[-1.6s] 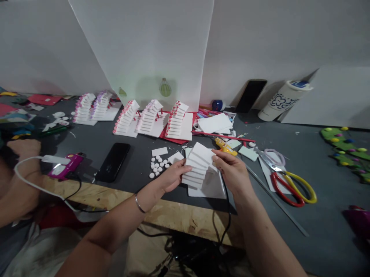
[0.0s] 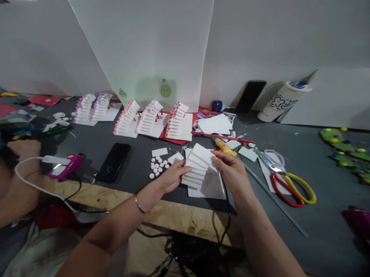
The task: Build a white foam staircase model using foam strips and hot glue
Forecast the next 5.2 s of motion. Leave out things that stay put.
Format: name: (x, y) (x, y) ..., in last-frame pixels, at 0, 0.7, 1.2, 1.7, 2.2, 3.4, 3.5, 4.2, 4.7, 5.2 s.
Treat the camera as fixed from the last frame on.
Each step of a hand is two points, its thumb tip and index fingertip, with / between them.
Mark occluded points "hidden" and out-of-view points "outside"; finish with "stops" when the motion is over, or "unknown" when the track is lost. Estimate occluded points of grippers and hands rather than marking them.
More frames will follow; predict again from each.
white foam staircase model: (197, 166) (196, 167) (197, 169) (195, 164) (195, 176) (194, 170) (195, 170) (197, 174) stops
white foam strip: (160, 152) (160, 152) (160, 152) (160, 152) (160, 152) (218, 152) (216, 149) (207, 155) stops
right hand: (212, 157)/(211, 153) (208, 158)/(207, 152) (208, 158)/(209, 149) (231, 149)/(225, 147) (207, 145)/(204, 142) (224, 151)/(222, 152) (222, 151)/(220, 152) (216, 155)/(213, 155) stops

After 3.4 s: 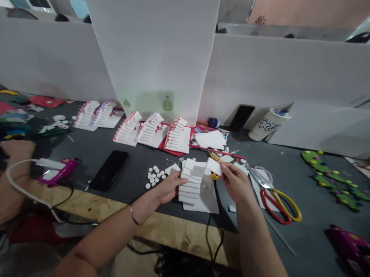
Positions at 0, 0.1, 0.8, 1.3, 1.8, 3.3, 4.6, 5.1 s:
white foam staircase model: (191, 182) (192, 182) (193, 186) (194, 188) (194, 188) (187, 174) (194, 188) (194, 189)
white foam strip: (214, 166) (212, 163) (204, 168) (203, 169) (203, 169) (200, 179) (205, 168) (204, 171)
left hand: (191, 182)/(192, 176) (191, 183)/(192, 176) (193, 186)/(195, 179) (194, 187)/(196, 180) (194, 188)/(197, 180) (186, 174)/(187, 168) (194, 188)/(196, 176) (194, 188)/(197, 177)
right hand: (220, 165)/(218, 166) (218, 165)/(216, 166) (212, 169)/(209, 168) (211, 169)/(208, 169) (210, 169)/(208, 169) (208, 179)/(208, 179) (214, 169)/(214, 170) (212, 170)/(212, 171)

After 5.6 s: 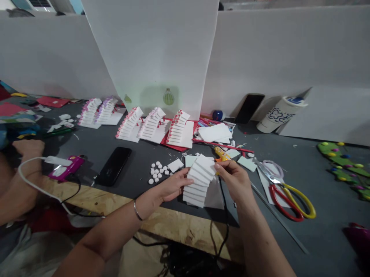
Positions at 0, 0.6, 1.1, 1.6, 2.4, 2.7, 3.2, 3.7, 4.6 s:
white foam staircase model: (197, 184) (197, 183) (197, 181) (176, 157) (205, 205) (205, 204) (205, 202) (193, 173) (188, 165)
white foam strip: (206, 165) (206, 164) (209, 163) (197, 189) stops
yellow hot glue gun: (222, 155) (222, 155) (222, 155) (222, 155) (223, 158) (222, 158) (219, 156) (240, 148) (206, 180)
left hand: (197, 183)/(200, 171) (196, 183)/(200, 171) (195, 180)/(197, 171) (174, 158)/(173, 149) (202, 203)/(209, 194) (201, 201)/(209, 193) (200, 200)/(208, 192) (190, 172)/(189, 164) (184, 166)/(184, 155)
right hand: (215, 165)/(215, 167) (214, 165)/(215, 167) (217, 164)/(217, 166) (230, 167)/(235, 175) (218, 163)/(222, 171) (220, 165)/(222, 168) (212, 164)/(216, 166) (232, 156)/(229, 157) (206, 180)/(205, 175)

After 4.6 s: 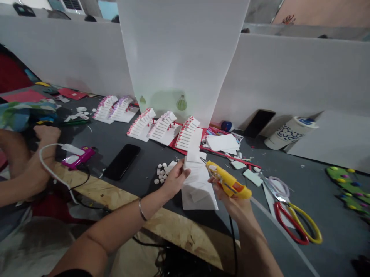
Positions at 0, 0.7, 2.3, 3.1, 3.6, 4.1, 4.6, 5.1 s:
white foam staircase model: (196, 169) (197, 170) (196, 171) (188, 158) (193, 178) (178, 156) (170, 150) (188, 163)
yellow hot glue gun: (228, 181) (219, 183) (224, 179) (232, 172) (237, 175) (233, 176) (233, 179) (228, 167)
left hand: (193, 169)/(193, 158) (194, 171)/(194, 161) (192, 170)/(191, 160) (184, 154)/(184, 150) (190, 172)/(193, 168) (174, 153)/(175, 149) (166, 147)/(167, 142) (184, 162)/(186, 156)
right hand: (213, 186)/(212, 182) (209, 186)/(211, 193) (213, 182)/(213, 185) (237, 166)/(227, 170) (231, 173)/(231, 177) (233, 174)/(227, 178) (241, 177)/(243, 192) (206, 197)/(201, 192)

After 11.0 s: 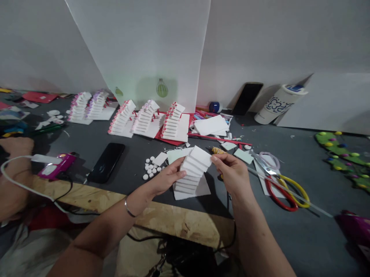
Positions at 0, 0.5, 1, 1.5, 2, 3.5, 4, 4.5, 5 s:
white foam staircase model: (193, 171) (192, 170) (192, 170) (192, 170) (192, 170) (190, 168) (180, 162) (183, 165) (186, 171)
white foam strip: (201, 156) (201, 156) (201, 156) (201, 155) (201, 155) (198, 152) (185, 143) (188, 147) (191, 150)
pale green foam piece: (244, 156) (244, 156) (244, 156) (244, 156) (244, 156) (244, 156) (242, 154) (231, 140) (203, 159)
left hand: (188, 173)/(192, 157) (188, 174)/(192, 157) (188, 173)/(193, 157) (188, 174)/(192, 157) (188, 173)/(192, 157) (186, 169)/(189, 155) (178, 160)/(178, 152) (180, 163)/(182, 156) (183, 169)/(185, 158)
right hand: (211, 157)/(213, 159) (211, 157)/(213, 159) (211, 156)/(212, 159) (211, 156)/(212, 159) (211, 157)/(211, 159) (219, 151)/(219, 149) (243, 155)/(243, 154) (230, 145)/(229, 148) (215, 162)/(210, 161)

